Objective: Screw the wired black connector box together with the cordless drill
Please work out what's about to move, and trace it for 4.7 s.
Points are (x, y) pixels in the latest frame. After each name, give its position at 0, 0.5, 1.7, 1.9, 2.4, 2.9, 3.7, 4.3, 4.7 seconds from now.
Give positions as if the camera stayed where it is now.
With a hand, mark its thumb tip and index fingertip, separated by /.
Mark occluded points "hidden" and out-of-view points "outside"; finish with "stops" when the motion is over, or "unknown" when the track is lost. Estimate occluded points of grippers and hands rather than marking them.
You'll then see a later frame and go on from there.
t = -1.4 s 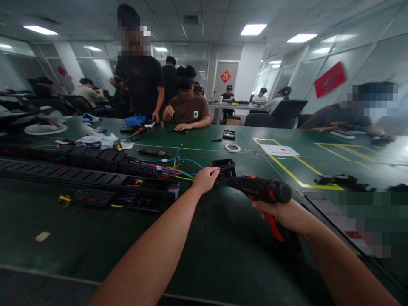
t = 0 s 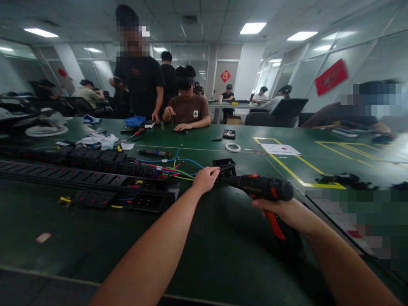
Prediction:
right hand: (251, 203)/(256, 206) (251, 202)/(256, 206) (251, 202)/(255, 205) (251, 202)/(255, 206) (251, 203)/(255, 206) (252, 205)/(245, 199) (250, 202)/(253, 205) stops

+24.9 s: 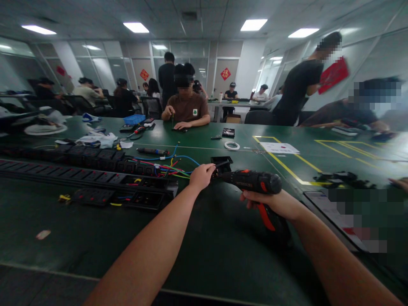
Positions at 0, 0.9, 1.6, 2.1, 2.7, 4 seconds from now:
right hand: (242, 194)/(241, 195) (243, 200)/(244, 196) stops

